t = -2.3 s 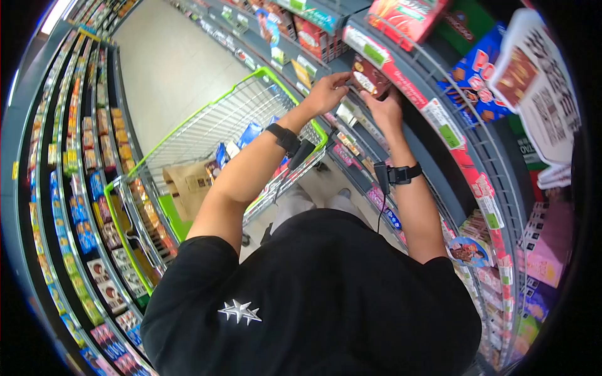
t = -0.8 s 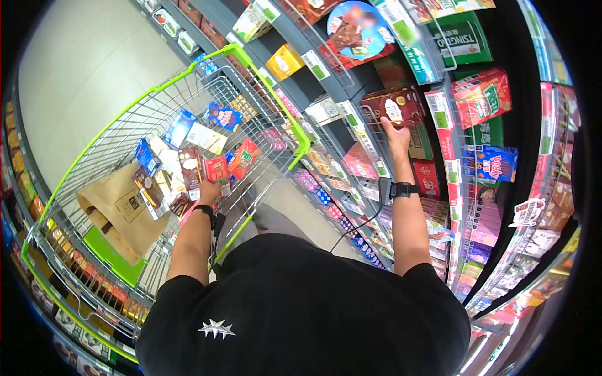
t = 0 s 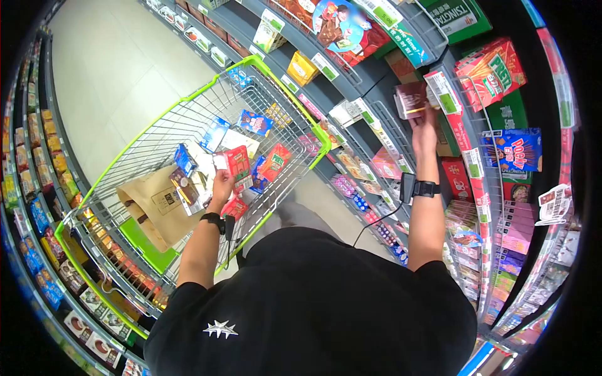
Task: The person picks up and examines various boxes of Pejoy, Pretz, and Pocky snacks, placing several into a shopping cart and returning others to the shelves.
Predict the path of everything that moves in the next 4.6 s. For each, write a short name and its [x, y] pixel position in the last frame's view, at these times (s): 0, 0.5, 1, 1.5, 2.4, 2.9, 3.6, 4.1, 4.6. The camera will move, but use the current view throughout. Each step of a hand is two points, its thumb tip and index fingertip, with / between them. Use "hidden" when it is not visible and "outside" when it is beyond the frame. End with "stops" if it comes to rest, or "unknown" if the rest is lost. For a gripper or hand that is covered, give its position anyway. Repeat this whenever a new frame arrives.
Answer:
pair of brown Pejoy boxes: [412, 100] [370, 133] [367, 165] [382, 176] [396, 170] [397, 151] [405, 106] [404, 102] [401, 103]
red Pretz box: [233, 164] [394, 187] [473, 234] [491, 265] [286, 202] [320, 202] stops
left hand: [234, 176]/[231, 173] [284, 154]/[285, 134] [344, 166]/[348, 165] [333, 176]/[335, 170] [235, 183]/[224, 174] [254, 151]/[251, 148] [398, 107]/[406, 85] [406, 106]/[403, 84] [412, 105]/[409, 85]
right hand: [427, 106]/[427, 100] [402, 131]/[379, 127] [398, 163]/[378, 161] [414, 178]/[395, 175] [428, 176]/[410, 171] [427, 164]/[407, 153] [418, 125]/[426, 114] [411, 117]/[426, 107] [408, 113]/[421, 106]

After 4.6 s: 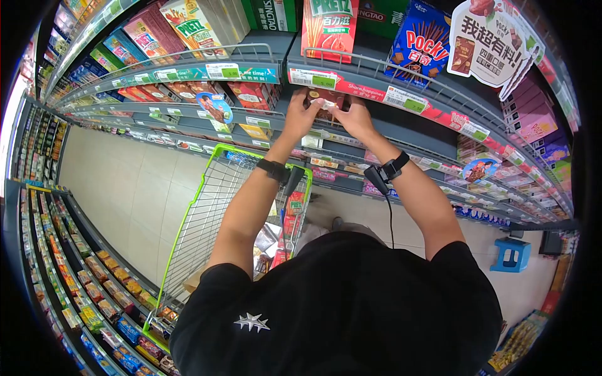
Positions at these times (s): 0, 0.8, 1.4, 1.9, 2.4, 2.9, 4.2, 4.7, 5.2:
red Pretz box: [289, 224] [289, 224] [289, 224] [289, 224] [289, 224] [289, 224] [277, 220] [265, 205] [328, 191]
pair of red Pretz boxes: [329, 29] [329, 29] [329, 29] [332, 9] [314, 38] [295, 137] [292, 189] [310, 199] [346, 207]
left hand: [323, 101]/[312, 86] [322, 104]/[311, 88] [301, 111]/[297, 96] [316, 23]/[292, 12] [306, 22]/outside [259, 115]/[256, 101] [273, 233]/[269, 229] [264, 214]/[254, 204] [340, 211]/[339, 192]
right hand: [327, 109]/[340, 91] [329, 111]/[342, 86] [355, 124]/[363, 107] [338, 34]/[363, 13] [333, 15]/outside [303, 75]/[279, 62] [295, 177]/[288, 184] [314, 187]/[304, 191] [342, 177]/[327, 183]

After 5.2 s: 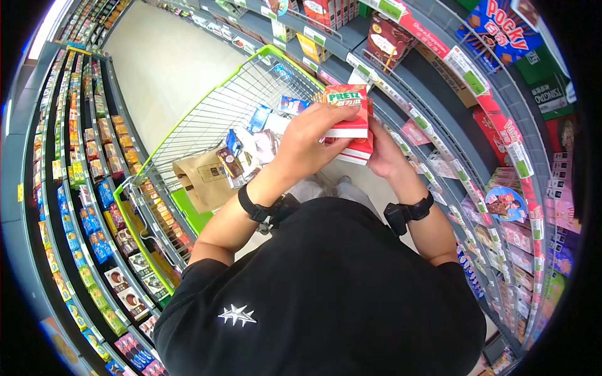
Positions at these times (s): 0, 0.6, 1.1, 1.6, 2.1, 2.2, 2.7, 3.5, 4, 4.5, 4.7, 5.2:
red Pretz box: [345, 110] [355, 99] [333, 92] [327, 82] [319, 17] outside outside outside outside stops
pair of red Pretz boxes: [357, 149] [359, 133] [339, 126] [332, 117] outside outside outside outside outside stops
left hand: [346, 137]/[354, 110] [358, 126]/[371, 112] [325, 97]/[317, 79] [317, 88]/[326, 79] [317, 35]/outside outside outside outside outside [235, 127]/[241, 128] [245, 154]/[246, 155] [256, 154]/[258, 152]
right hand: [368, 114]/[350, 114] [373, 103]/[352, 103] [359, 91]/[339, 91] [360, 75]/[334, 84] [336, 43]/outside outside outside outside outside [261, 108]/[260, 102] [252, 124]/[257, 123] [262, 151]/[264, 150]

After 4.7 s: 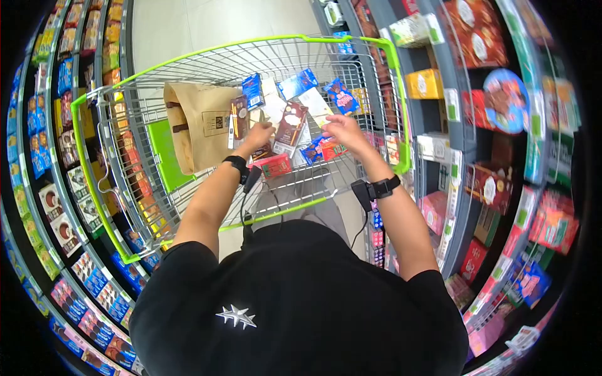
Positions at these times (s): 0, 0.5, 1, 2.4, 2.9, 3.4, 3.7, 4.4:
pair of brown Pejoy boxes: [491, 188] [491, 188] [491, 188] [491, 188] [491, 188] [484, 184] [484, 185] [481, 230]
brown Pejoy box: [290, 127] [293, 123] [325, 131] [412, 280] [436, 273] [460, 258] [459, 263] [464, 269]
left hand: [273, 128]/[269, 125] [281, 130]/[282, 126] [311, 122]/[318, 118] [420, 261]/[415, 261] [448, 247]/[448, 235] [492, 187]/[496, 169] [502, 179]/[501, 170] [494, 223]/[487, 230]
right hand: [324, 126]/[324, 121] [289, 130]/[290, 128] [338, 143]/[337, 130] [424, 295]/[420, 286] [441, 284]/[445, 274] [458, 276]/[466, 264] [457, 281]/[465, 272] [466, 286]/[472, 273]

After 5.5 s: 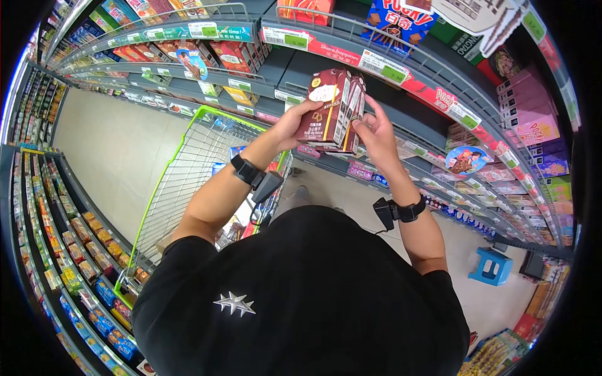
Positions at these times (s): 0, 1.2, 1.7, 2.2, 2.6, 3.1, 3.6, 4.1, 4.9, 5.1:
pair of brown Pejoy boxes: [325, 108] [306, 62] [306, 67] [310, 70] [309, 69] [303, 69] stops
white and yellow Pejoy box: hidden hidden hidden hidden hidden hidden [238, 206] [238, 206] [238, 209] [209, 206]
left hand: [321, 102]/[332, 105] [295, 60]/[290, 42] [275, 41]/[298, 42] [283, 44]/[303, 50] [277, 43]/[298, 45] [253, 89]/[264, 81] [240, 230]/[240, 227] [217, 233]/[215, 230] [225, 247]/[224, 242] [203, 230]/[198, 223]
right hand: [354, 123]/[364, 98] [301, 74]/[318, 60] [332, 48]/[321, 41] [336, 52]/[324, 48] [339, 51]/[323, 47] [349, 101]/[346, 95] [276, 188]/[273, 189] [227, 211]/[229, 209] [219, 206]/[219, 196] [207, 202]/[205, 194]

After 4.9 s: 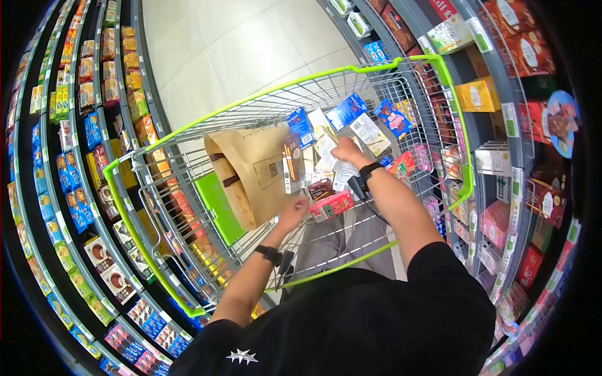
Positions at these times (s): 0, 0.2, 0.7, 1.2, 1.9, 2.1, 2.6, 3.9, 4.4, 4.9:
white and yellow Pejoy box: [344, 169] [344, 163] [449, 266] [492, 305] [498, 317] [498, 312] [499, 309] [482, 306] stops
left hand: [306, 207]/[306, 197] [319, 192]/[313, 173] [453, 252]/[459, 239] [504, 302]/[500, 295] [512, 324]/[527, 302] [513, 323]/[532, 304] [519, 309]/[530, 292] [499, 300]/[491, 299] stops
right hand: [333, 153]/[338, 139] [364, 173]/[356, 150] [462, 303]/[468, 279] [492, 332]/[503, 321] [485, 343]/[500, 339] [483, 335]/[498, 332] [485, 338]/[500, 338] [485, 331]/[495, 330] stops

